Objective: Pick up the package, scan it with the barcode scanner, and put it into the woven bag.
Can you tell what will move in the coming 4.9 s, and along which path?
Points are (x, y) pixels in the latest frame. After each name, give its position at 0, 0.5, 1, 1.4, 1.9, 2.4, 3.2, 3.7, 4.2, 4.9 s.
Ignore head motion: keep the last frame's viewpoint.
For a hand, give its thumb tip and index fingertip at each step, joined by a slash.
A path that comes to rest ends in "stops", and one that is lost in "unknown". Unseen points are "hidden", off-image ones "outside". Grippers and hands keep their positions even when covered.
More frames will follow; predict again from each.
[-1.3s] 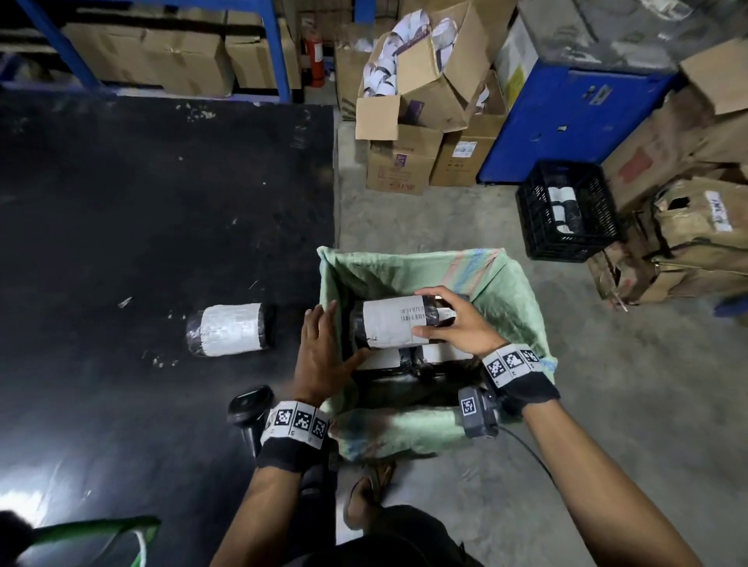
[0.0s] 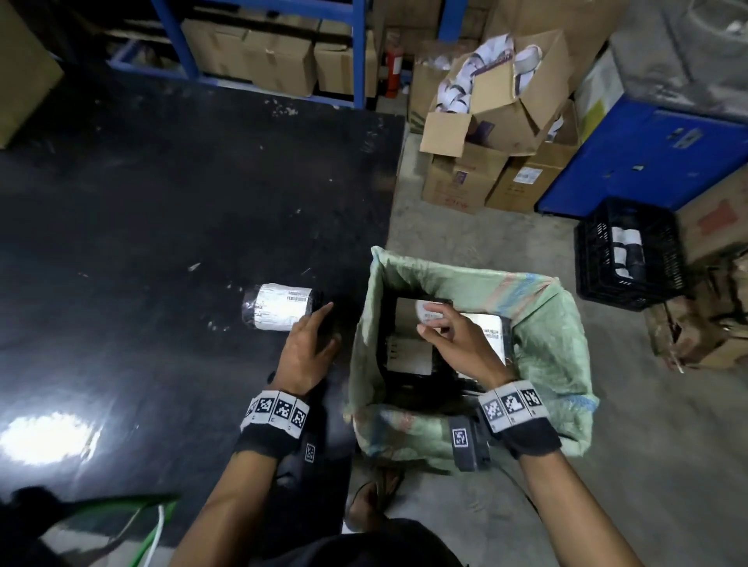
black wrapped package with white label: (280, 307) (269, 308) (276, 305) (279, 305) (273, 311) (256, 310) (262, 321) (241, 332) (217, 350) (240, 382)
black handheld barcode scanner: (284, 391) (284, 391) (286, 392) (289, 390) (280, 384) (262, 370) (261, 376) (265, 401) (286, 392) (288, 396)
left hand: (338, 339)/(330, 306) (238, 326)/(234, 299) (259, 306)/(246, 272) (268, 319)/(266, 279) (264, 333)/(257, 292) (247, 338)/(234, 293) (259, 357)/(233, 308) (244, 364)/(214, 317) (218, 380)/(188, 340) (227, 414)/(225, 353)
right hand: (419, 326)/(422, 307) (307, 388)/(323, 365) (273, 397)/(303, 372) (273, 392)/(300, 372) (269, 392)/(291, 364) (258, 381)/(273, 345) (262, 395)/(274, 356) (268, 410)/(276, 378) (279, 387)/(297, 371) (273, 419)/(311, 367)

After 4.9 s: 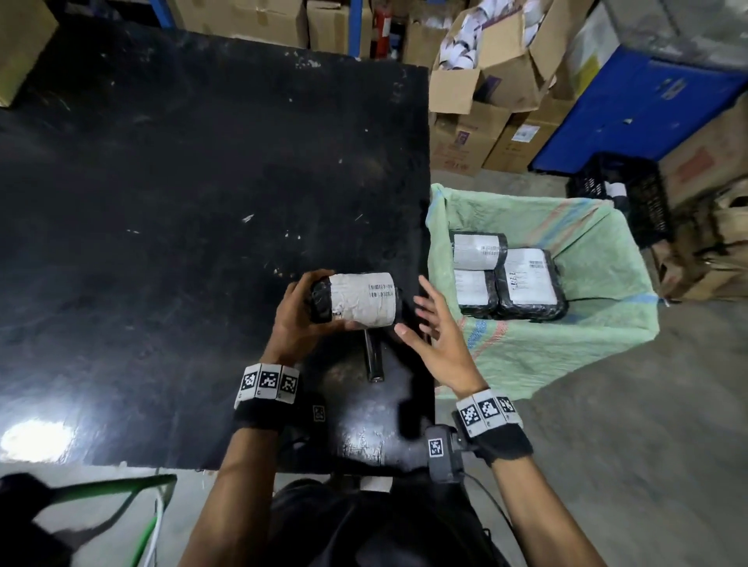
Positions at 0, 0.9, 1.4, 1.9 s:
black wrapped package with white label: (356, 299) (547, 258) (551, 243) (533, 250)
left hand: (355, 325)/(334, 276) (539, 280)/(502, 230) (486, 272)/(447, 239) (462, 285)/(442, 241)
right hand: (397, 327)/(422, 280) (559, 284)/(556, 235) (566, 261)/(565, 229) (547, 263)/(546, 233)

